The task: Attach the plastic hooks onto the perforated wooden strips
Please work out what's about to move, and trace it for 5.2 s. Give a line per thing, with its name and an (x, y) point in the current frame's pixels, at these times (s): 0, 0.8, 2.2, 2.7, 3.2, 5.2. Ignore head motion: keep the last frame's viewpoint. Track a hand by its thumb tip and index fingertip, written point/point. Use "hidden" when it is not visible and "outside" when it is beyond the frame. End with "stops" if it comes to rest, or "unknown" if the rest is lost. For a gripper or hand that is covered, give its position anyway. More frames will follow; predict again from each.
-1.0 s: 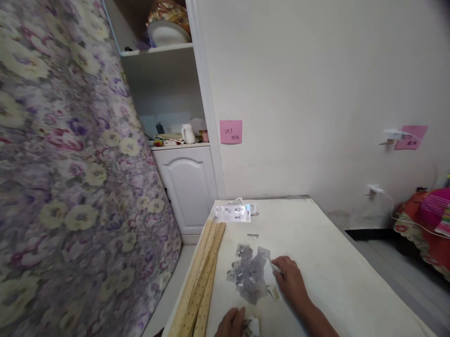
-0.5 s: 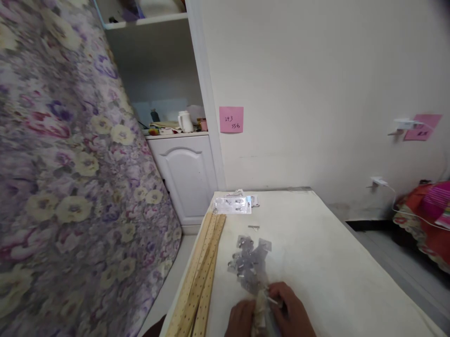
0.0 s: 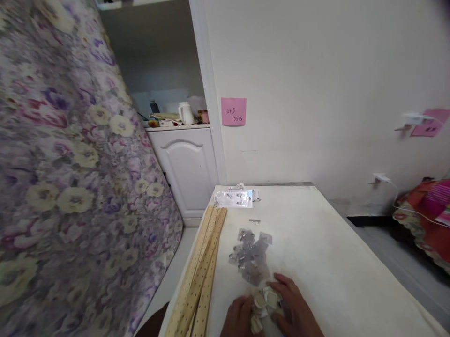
left hand: (251, 333)/(252, 298) (242, 264)/(232, 250) (230, 250)/(231, 242) unknown
right hand: (280, 312)/(271, 286) (277, 250)/(277, 238) (269, 232)/(263, 230) (287, 277)/(284, 270) (287, 276)/(283, 270) (298, 312)/(293, 311)

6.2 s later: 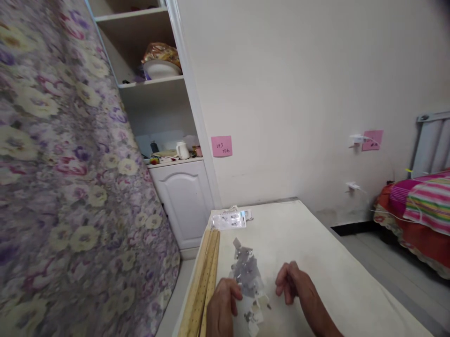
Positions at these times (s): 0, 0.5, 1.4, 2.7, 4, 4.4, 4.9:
perforated wooden strip: (206, 284) (206, 284) (206, 284) (304, 323) (308, 335) (309, 330) (309, 330)
left hand: (224, 287)/(240, 303) (230, 241)/(249, 269) (231, 303)/(233, 315) outside outside outside/(245, 324) outside/(244, 325)
right hand: (291, 262)/(278, 286) (292, 231)/(281, 263) (279, 291)/(285, 315) (362, 295)/(350, 290) (272, 299)/(272, 305) (270, 299)/(269, 304) (271, 294)/(274, 300)

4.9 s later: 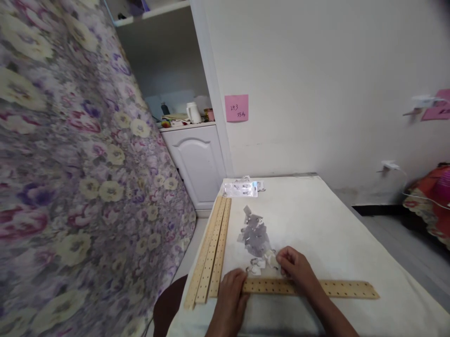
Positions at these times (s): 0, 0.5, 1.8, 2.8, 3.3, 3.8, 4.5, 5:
white square plastic hook: (278, 259) (264, 269) (253, 293) (238, 286) (237, 287) (238, 289) (236, 291) (238, 284)
left hand: (244, 294)/(248, 276) (263, 281)/(262, 278) (253, 295)/(249, 299) (236, 297)/(237, 305) (237, 297)/(239, 297) (238, 295)/(241, 292) (238, 299)/(239, 302) (238, 302)/(239, 301)
right hand: (277, 257)/(279, 262) (269, 265)/(268, 266) (262, 296)/(254, 287) (245, 279)/(236, 279) (243, 278)/(235, 277) (240, 282)/(235, 279) (241, 283)/(236, 278) (253, 275)/(249, 272)

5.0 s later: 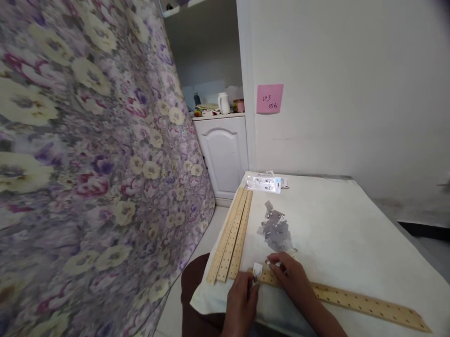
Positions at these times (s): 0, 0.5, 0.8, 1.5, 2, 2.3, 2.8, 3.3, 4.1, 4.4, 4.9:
white square plastic hook: hidden hidden hidden hidden hidden hidden hidden hidden (275, 258) (278, 266) (282, 277)
left hand: (256, 286)/(257, 286) (255, 283)/(257, 281) (256, 276)/(256, 270) (256, 277)/(254, 264) (256, 277)/(259, 267) (256, 275)/(259, 266) (253, 277)/(254, 265) (253, 276)/(254, 268) (271, 274)/(270, 263) (278, 268)/(279, 273) (281, 278)/(278, 283)
right hand: (273, 265)/(269, 262) (317, 296)/(312, 285) (317, 297)/(311, 286) (267, 261)/(261, 256) (261, 265)/(258, 269) (262, 265)/(260, 269) (276, 257)/(271, 254) (270, 262)/(266, 262) (279, 256)/(276, 262) (282, 266)/(279, 271) (291, 276)/(286, 269)

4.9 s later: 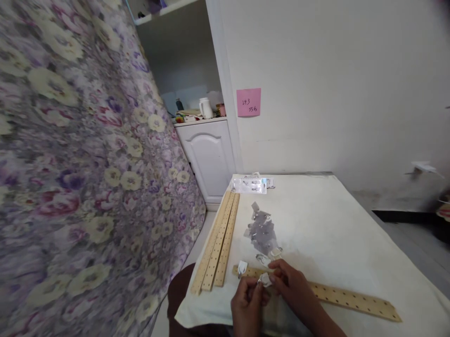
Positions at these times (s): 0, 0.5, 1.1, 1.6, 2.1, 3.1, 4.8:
left hand: (264, 281)/(262, 286) (262, 286)/(261, 294) (258, 291)/(260, 281) (261, 293)/(263, 276) (263, 296)/(265, 279) stops
right hand: (274, 278)/(270, 272) (268, 273)/(264, 273) (268, 267)/(264, 268) (270, 267)/(266, 269) (270, 268)/(267, 270) (268, 272)/(265, 269) unknown

